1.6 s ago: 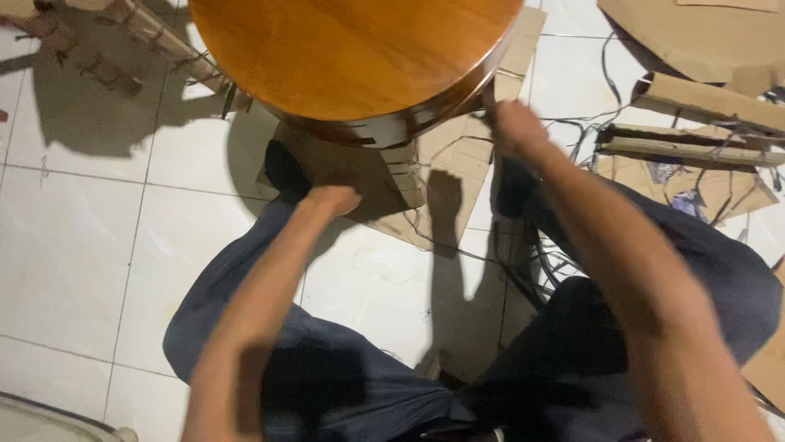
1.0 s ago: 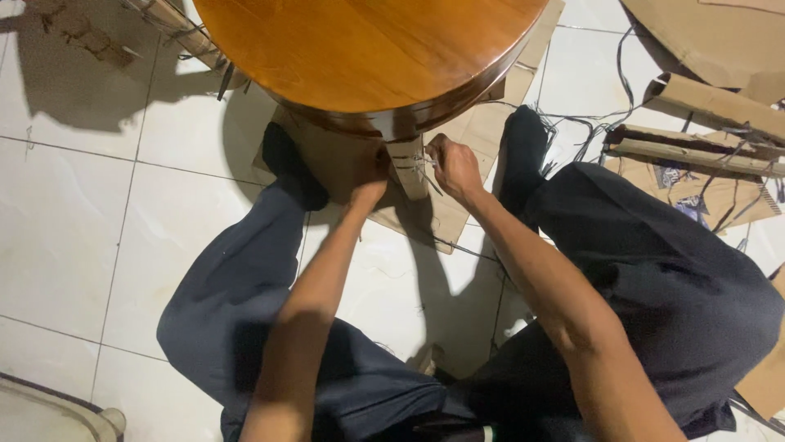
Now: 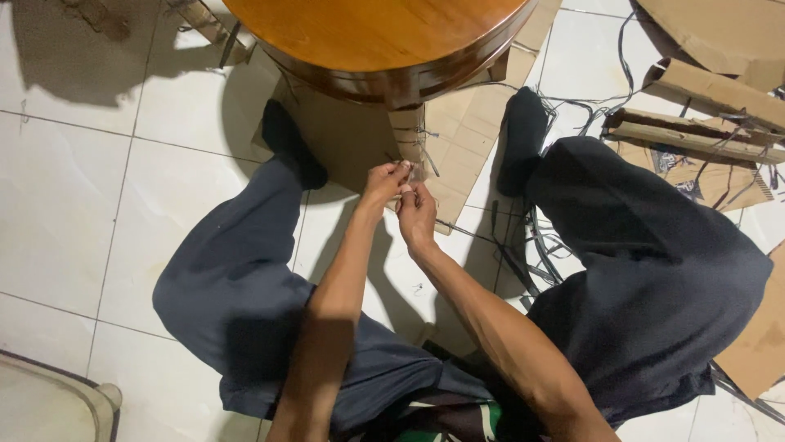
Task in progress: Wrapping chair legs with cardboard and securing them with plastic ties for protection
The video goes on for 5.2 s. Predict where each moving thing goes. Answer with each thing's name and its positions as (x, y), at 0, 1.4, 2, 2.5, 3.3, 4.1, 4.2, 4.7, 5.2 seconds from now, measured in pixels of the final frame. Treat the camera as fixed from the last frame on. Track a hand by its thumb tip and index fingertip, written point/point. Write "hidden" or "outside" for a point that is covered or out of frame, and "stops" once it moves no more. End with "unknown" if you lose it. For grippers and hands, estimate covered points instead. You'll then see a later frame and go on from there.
gray plastic tie: (407, 179) (415, 179) (417, 170) (408, 170) (408, 171) (409, 183) (407, 176) (402, 182) (402, 155)
left hand: (406, 164)/(408, 171) (406, 162)/(410, 166) (408, 162)/(407, 173) (402, 169)/(399, 178) (401, 168)/(398, 176) (381, 179)/(384, 179) (374, 180)/(378, 176) (379, 187)/(381, 189) (376, 170)/(375, 173)
right hand: (405, 188)/(396, 194) (422, 182)/(417, 189) (431, 171)/(428, 169) (430, 166)/(427, 164) (430, 165)/(428, 162) (434, 168)/(434, 165) (434, 167)/(433, 165) (426, 162)/(426, 161) (428, 141)/(427, 138)

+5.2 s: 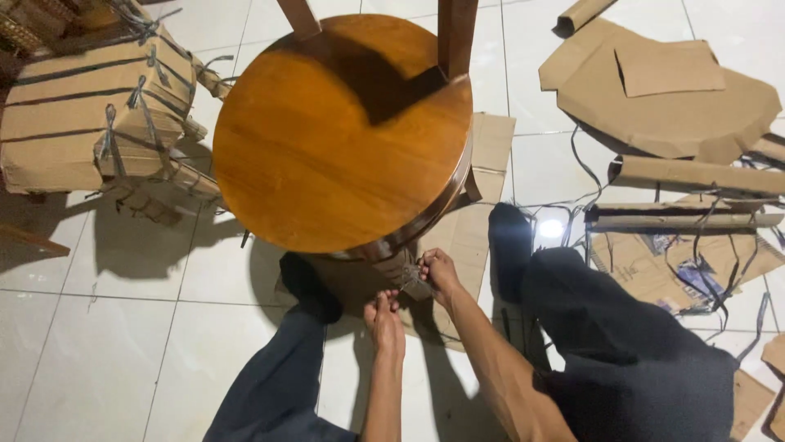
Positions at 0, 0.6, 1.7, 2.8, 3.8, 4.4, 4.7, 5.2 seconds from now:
left hand: (384, 296)/(383, 300) (408, 292)/(409, 301) (406, 282)/(405, 287) (409, 277)/(403, 286) (404, 283)/(400, 283) (405, 285)/(402, 285) (402, 286)/(401, 287) (401, 293)/(401, 287)
right hand: (427, 259)/(426, 257) (431, 263)/(425, 265) (411, 293)/(410, 295) (416, 277)/(413, 285) (405, 282)/(411, 281) stops

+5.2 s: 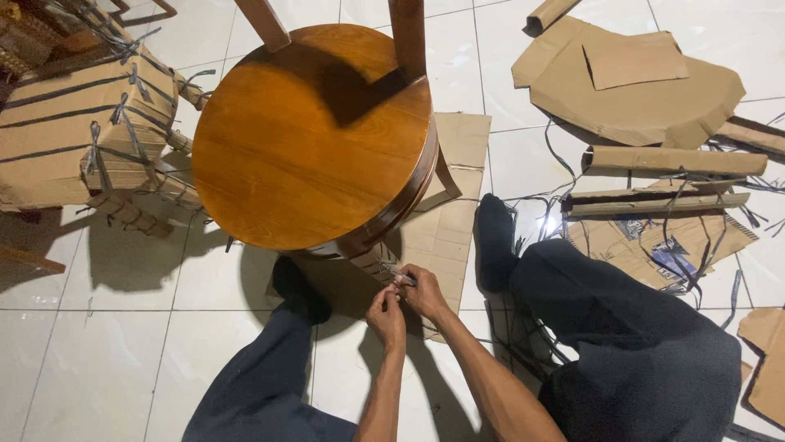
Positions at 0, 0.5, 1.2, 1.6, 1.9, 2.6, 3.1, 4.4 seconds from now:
gray plastic tie: (397, 280) (395, 279) (395, 275) (429, 322) stops
left hand: (392, 292)/(393, 286) (397, 291)/(391, 291) (384, 287)/(381, 291) (382, 289)/(373, 288) (330, 330)/(311, 314) outside (219, 414)/(236, 436) (344, 360)/(337, 370)
right hand: (397, 282)/(396, 281) (397, 282)/(398, 285) (418, 267)/(418, 262) (455, 255)/(456, 252) (461, 236)/(461, 226) (697, 348)/(707, 361) (563, 267)/(588, 253) (398, 217)/(393, 219)

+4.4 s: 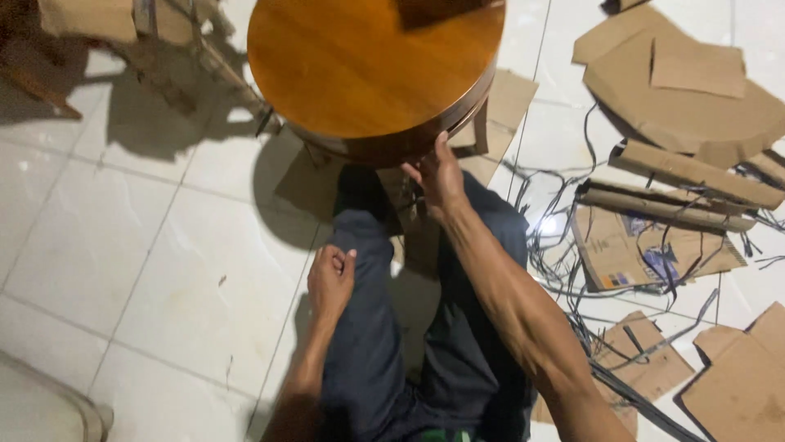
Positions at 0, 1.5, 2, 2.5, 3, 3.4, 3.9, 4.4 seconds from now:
gray plastic tie: hidden hidden hidden (558, 273) (618, 288) (636, 283) (446, 226) (434, 243)
left hand: (352, 253)/(343, 261) (362, 257)/(354, 254) (384, 275)/(368, 261) (381, 283)/(369, 277) (370, 276)/(357, 268) (372, 273)/(360, 266) (391, 242)/(385, 236) (391, 252)/(390, 246)
right hand: (450, 127)/(435, 135) (466, 177)/(453, 179) (476, 200)/(467, 201) (553, 272)/(555, 276) (624, 286)/(619, 287) (628, 290)/(613, 288) (452, 232)/(452, 230) (445, 236)/(445, 234)

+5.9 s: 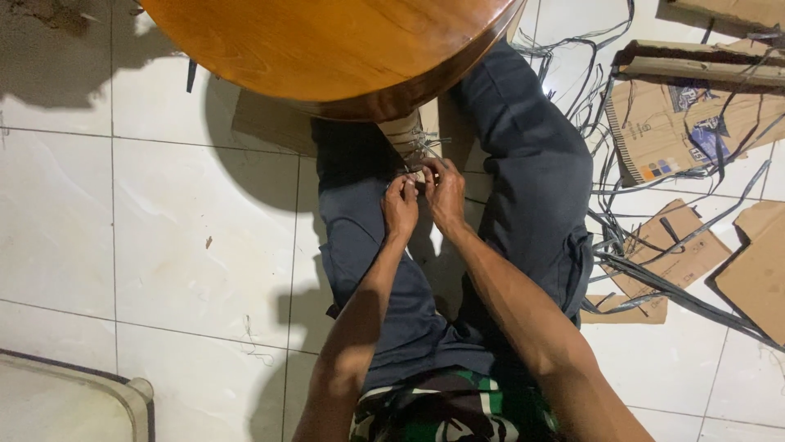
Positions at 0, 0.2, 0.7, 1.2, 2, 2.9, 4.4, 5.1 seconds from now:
gray plastic tie: (413, 176) (415, 178) (416, 179) (418, 181) (412, 149) (416, 156) stops
left hand: (408, 181)/(414, 181) (411, 181)/(412, 178) (406, 180)/(410, 179) (410, 188)/(416, 187) (413, 119)/(413, 124) (406, 131)/(400, 131) (407, 153)/(407, 159) (408, 152)/(405, 156)
right hand: (425, 168)/(420, 162) (422, 169)/(420, 164) (422, 164)/(422, 165) (423, 169)/(420, 177) (411, 149)/(414, 157) (422, 156)/(417, 159) (417, 146)/(419, 152) (413, 141)/(410, 145)

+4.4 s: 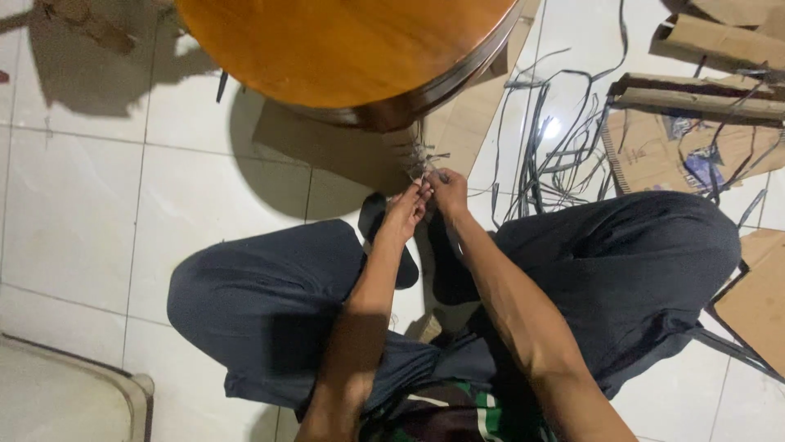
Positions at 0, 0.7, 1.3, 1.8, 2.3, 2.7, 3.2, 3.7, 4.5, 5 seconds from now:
left hand: (419, 180)/(419, 186) (420, 179)/(416, 182) (416, 174)/(411, 170) (414, 179)/(411, 175) (402, 191)/(398, 195) (405, 201)/(403, 202) (402, 201)/(401, 199) (404, 199)/(403, 197) (419, 184)/(412, 189) (428, 177)/(424, 182)
right hand: (428, 174)/(429, 180) (425, 168)/(422, 172) (415, 165)/(423, 165) (433, 168)/(432, 168) (434, 151)/(437, 154) (439, 147)/(437, 154) (428, 172)/(432, 164) (427, 186)/(425, 176) (432, 174)/(432, 181) (429, 186)/(421, 187)

